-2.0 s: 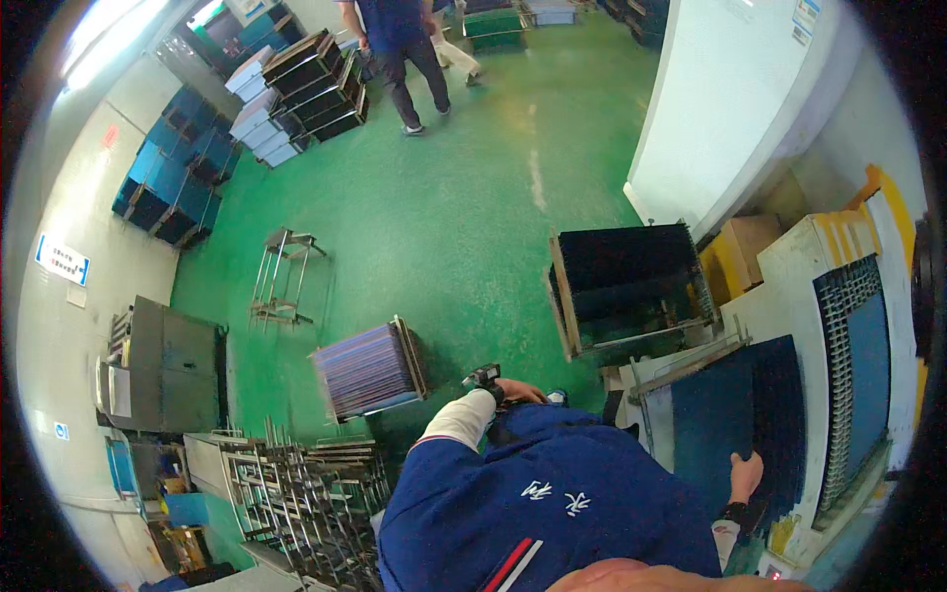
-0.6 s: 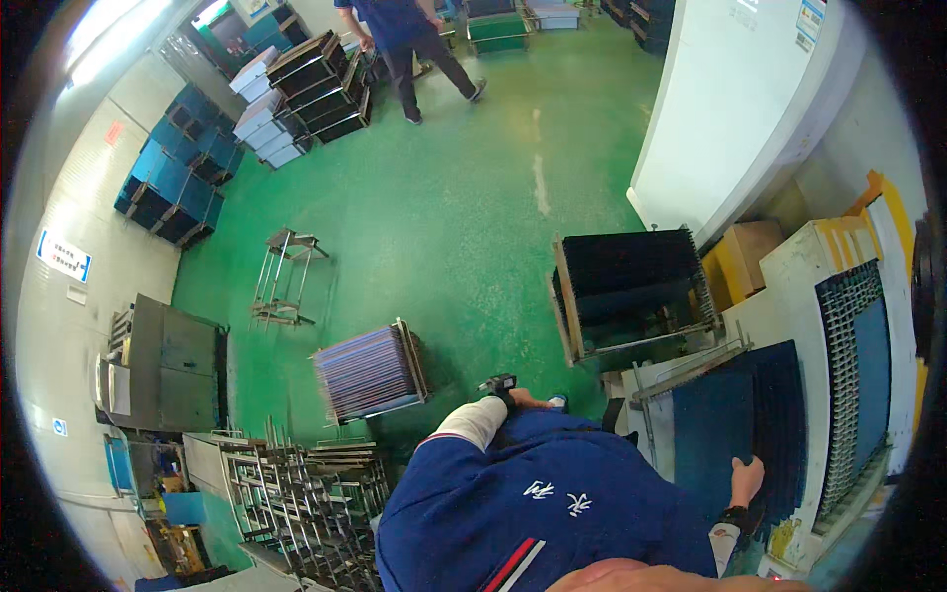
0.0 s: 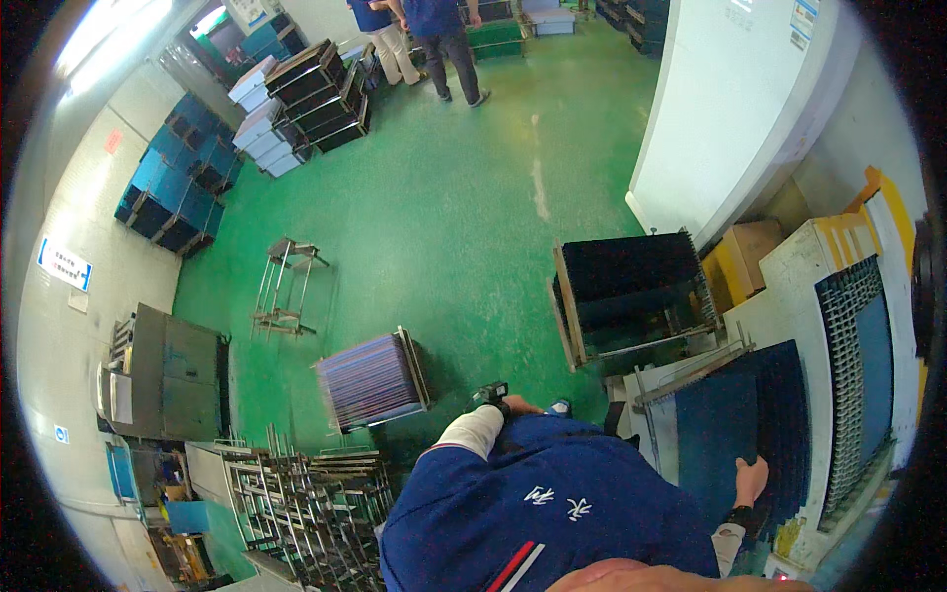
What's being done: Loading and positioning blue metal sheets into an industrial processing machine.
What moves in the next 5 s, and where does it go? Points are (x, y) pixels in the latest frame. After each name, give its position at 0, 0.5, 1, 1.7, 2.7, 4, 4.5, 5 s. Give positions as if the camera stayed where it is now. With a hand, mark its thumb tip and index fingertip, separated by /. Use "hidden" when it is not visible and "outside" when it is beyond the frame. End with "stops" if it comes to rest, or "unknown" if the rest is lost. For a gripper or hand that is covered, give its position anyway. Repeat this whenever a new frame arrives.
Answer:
blue metal sheet: (716, 438) (718, 435) (718, 434) (721, 433) (722, 436) (718, 431) (717, 428) (743, 427)
left hand: (543, 415)/(525, 414) (529, 417)/(518, 413) (524, 420)/(526, 416) (512, 427)/(510, 425) (524, 436)/(518, 437) (521, 439)/(517, 440) (520, 445)/(518, 444) (536, 432)/(532, 432)
right hand: (744, 463)/(755, 456) (738, 463)/(755, 460) (747, 462)/(757, 459) (743, 464)/(757, 457) (734, 460)/(748, 456) (736, 457)/(751, 452) (741, 458)/(755, 449) (779, 475)/(800, 465)

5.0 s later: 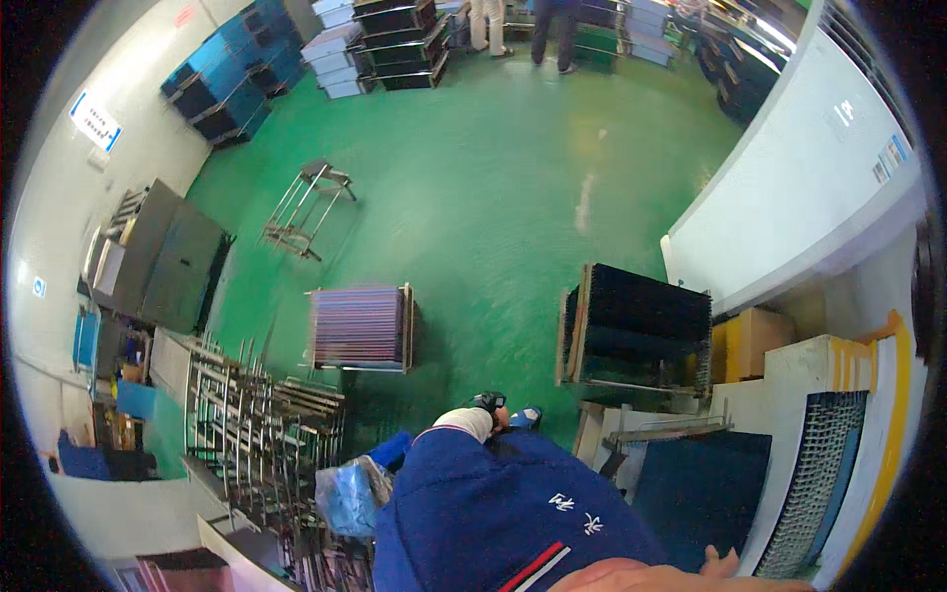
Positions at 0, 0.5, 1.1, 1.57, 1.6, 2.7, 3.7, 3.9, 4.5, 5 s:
blue metal sheet: (698, 496) (748, 543) (784, 543) (810, 522) (811, 522) (820, 514) stops
left hand: (503, 430)/(499, 428) (501, 425)/(500, 420) (509, 409)/(511, 407) (507, 410)/(505, 407) (507, 410)/(505, 407) (506, 416)/(501, 412) (503, 425)/(498, 420) (497, 422)/(494, 420) (492, 412)/(483, 411) (493, 413)/(488, 409)
right hand: (712, 552)/(733, 550) outside (739, 584)/(740, 579) (765, 544)/(764, 539) (766, 543)/(765, 537) (751, 531)/(739, 527) (677, 534)/(687, 532) (676, 537)/(687, 535) (680, 536)/(692, 535) (683, 535)/(695, 537)

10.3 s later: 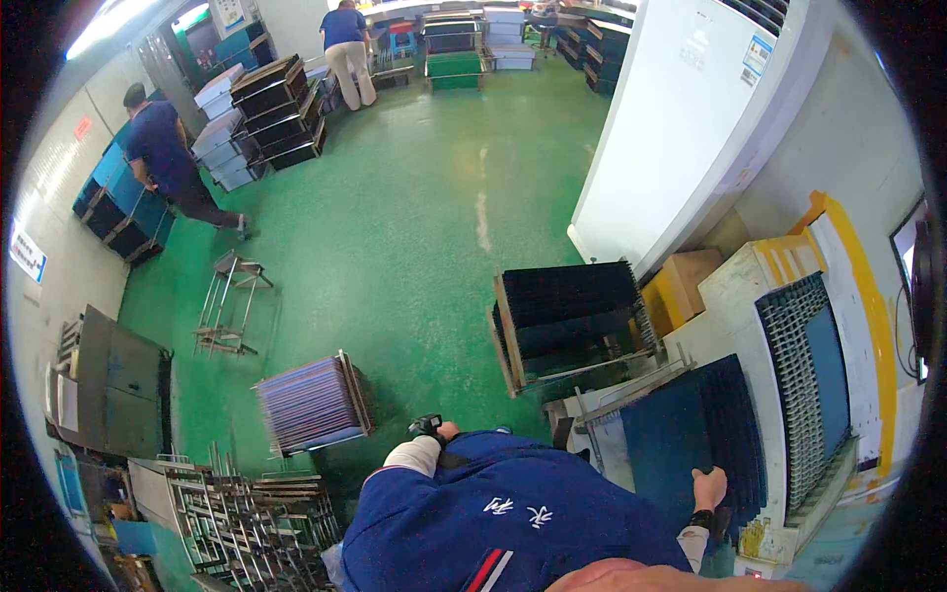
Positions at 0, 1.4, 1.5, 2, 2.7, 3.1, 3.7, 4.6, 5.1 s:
left hand: (459, 439)/(456, 439) (460, 437)/(454, 438) (460, 438)/(453, 438) (456, 440)/(451, 441) (460, 441)/(454, 441) (459, 443)/(456, 440) (463, 445)/(461, 444) (481, 460)/(471, 458) (481, 463)/(472, 461)

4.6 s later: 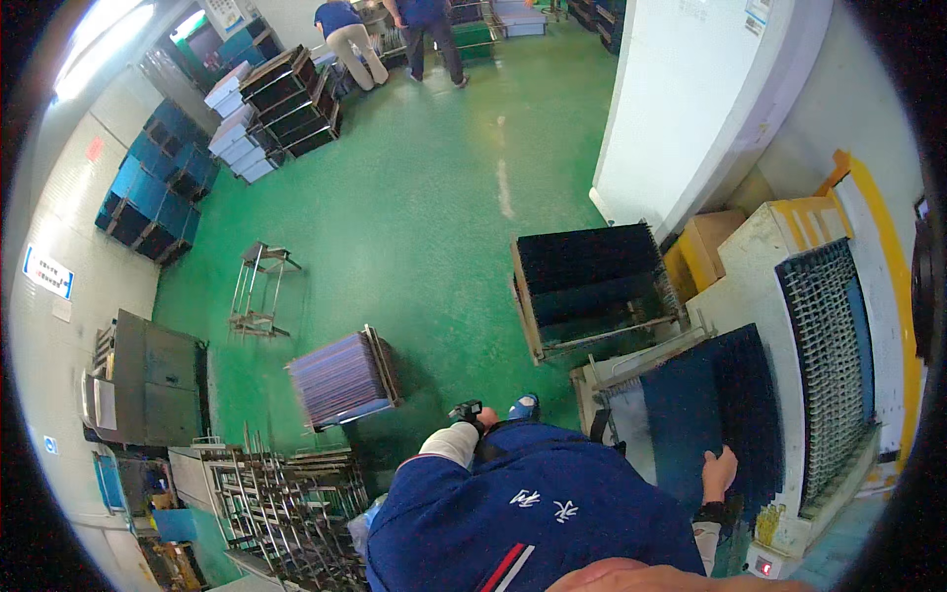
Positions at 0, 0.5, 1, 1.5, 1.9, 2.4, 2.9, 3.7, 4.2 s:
blue metal sheet: (682, 426) (688, 422) (737, 443) (793, 411) (818, 439) (829, 386) (836, 369) (834, 369) (853, 365)
left hand: (500, 428)/(491, 426) (501, 432)/(493, 430) (505, 431)/(497, 428) (501, 421)/(494, 418) (490, 413)/(483, 410) (485, 420)/(479, 418) (475, 430)/(469, 428) (458, 438)/(456, 435) (668, 389)/(678, 369)
right hand: (710, 457)/(723, 450) (716, 459)/(732, 447) (786, 493)/(799, 479) (768, 519)/(779, 511) (792, 502)/(790, 493) (812, 431)/(809, 426) (807, 395)/(805, 393) (808, 374)/(822, 367) (758, 446)/(766, 430)

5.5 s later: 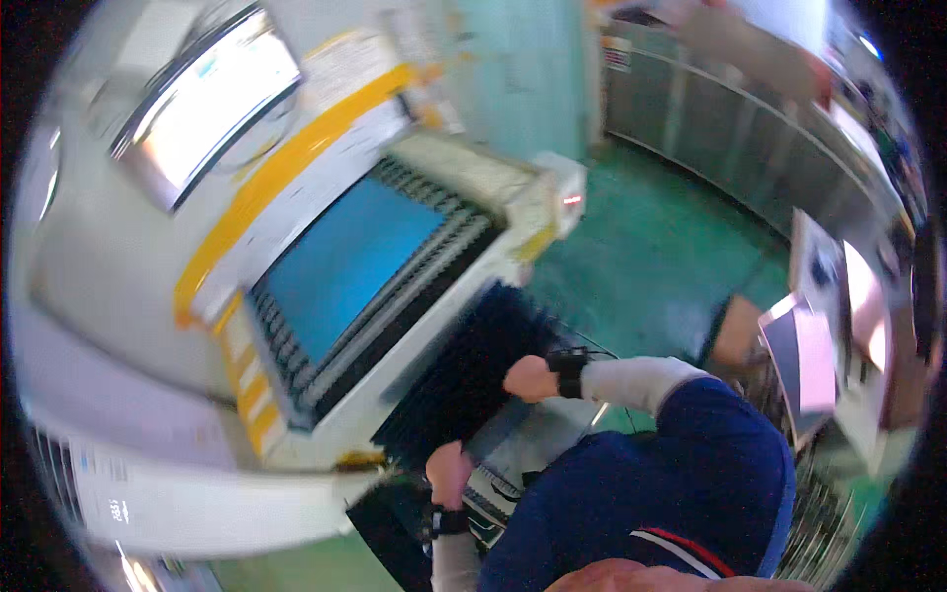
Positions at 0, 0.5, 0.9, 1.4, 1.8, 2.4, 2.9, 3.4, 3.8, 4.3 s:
left hand: (468, 453)/(462, 451) (466, 451)/(456, 449) (465, 450)/(455, 448) (465, 452)/(453, 448) (466, 454)/(453, 451) (478, 443)/(467, 440) (477, 434)/(472, 432) (480, 433)/(475, 431) (480, 433)/(474, 432) (477, 441)/(480, 434)
right hand: (529, 394)/(525, 390) (525, 394)/(524, 388) (522, 393)/(519, 388) (512, 397)/(508, 393) (510, 401)/(507, 398) (526, 397)/(530, 386) (530, 379)/(527, 365) (523, 386)/(515, 376) stops

